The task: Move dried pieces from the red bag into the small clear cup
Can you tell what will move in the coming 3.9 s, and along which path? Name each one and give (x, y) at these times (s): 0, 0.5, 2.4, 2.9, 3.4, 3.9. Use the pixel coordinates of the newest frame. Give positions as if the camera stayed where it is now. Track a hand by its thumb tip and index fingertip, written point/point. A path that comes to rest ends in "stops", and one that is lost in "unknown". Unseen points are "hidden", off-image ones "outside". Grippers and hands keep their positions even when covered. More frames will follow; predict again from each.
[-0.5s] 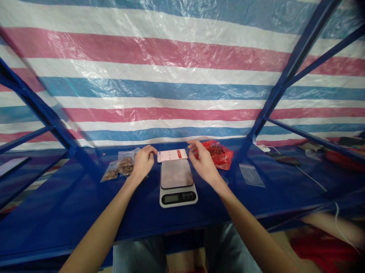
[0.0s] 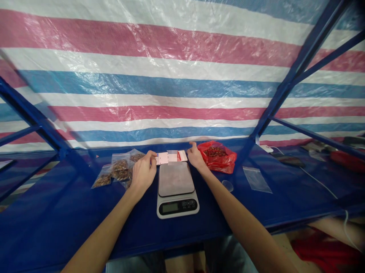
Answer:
small clear plastic cup: (228, 186) (228, 186) (206, 167) (204, 169) stops
left hand: (153, 158)/(157, 157) (152, 156)/(152, 151) (208, 172)/(213, 164) (184, 221)/(188, 204) (178, 214)/(183, 196) (129, 125)/(134, 119)
right hand: (189, 150)/(188, 141) (188, 154)/(186, 142) (214, 156)/(211, 157) (214, 157)/(208, 156) (214, 157)/(209, 156) (217, 152)/(211, 154)

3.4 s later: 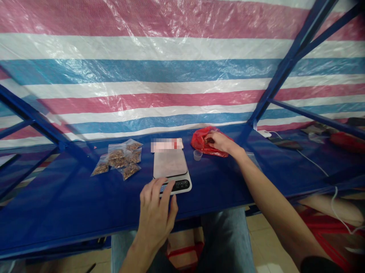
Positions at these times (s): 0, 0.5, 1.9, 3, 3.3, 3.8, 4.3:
pinch of dried reddish pieces: hidden hidden (211, 140) (204, 149) (202, 148) (210, 152) (202, 148)
left hand: (169, 195)/(174, 179) (110, 111)/(114, 104) (184, 203)/(195, 193) (142, 147)/(146, 151) stops
right hand: (209, 144)/(204, 143) (212, 139)/(206, 141) (211, 140)/(206, 141) (196, 154)/(195, 156) (195, 157)/(192, 153) (211, 158)/(208, 159) (198, 151)/(196, 151)

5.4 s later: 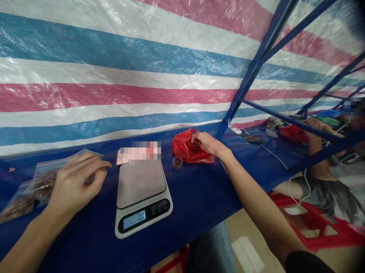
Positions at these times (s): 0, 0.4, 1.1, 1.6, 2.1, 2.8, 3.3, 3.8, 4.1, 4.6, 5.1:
pinch of dried reddish pieces: (195, 143) (193, 142) (182, 150) hidden hidden hidden hidden hidden hidden hidden hidden
left hand: (104, 166)/(110, 169) (103, 167)/(110, 170) (105, 167)/(111, 170) (105, 168)/(112, 171) (105, 167)/(112, 170) (155, 143)/(162, 139) (152, 139)/(157, 135) (135, 143)/(145, 149) (133, 146)/(143, 153) (125, 143)/(140, 155) (108, 151)/(127, 157)
right hand: (200, 143)/(193, 145) (184, 147)/(181, 146) (176, 153)/(172, 154) (168, 176)/(167, 175) (172, 162)/(173, 162) (191, 135)/(186, 136) (193, 133)/(188, 134) (196, 139)/(192, 141) (196, 140)/(193, 141) (196, 141)/(193, 142) (195, 144)/(192, 142)

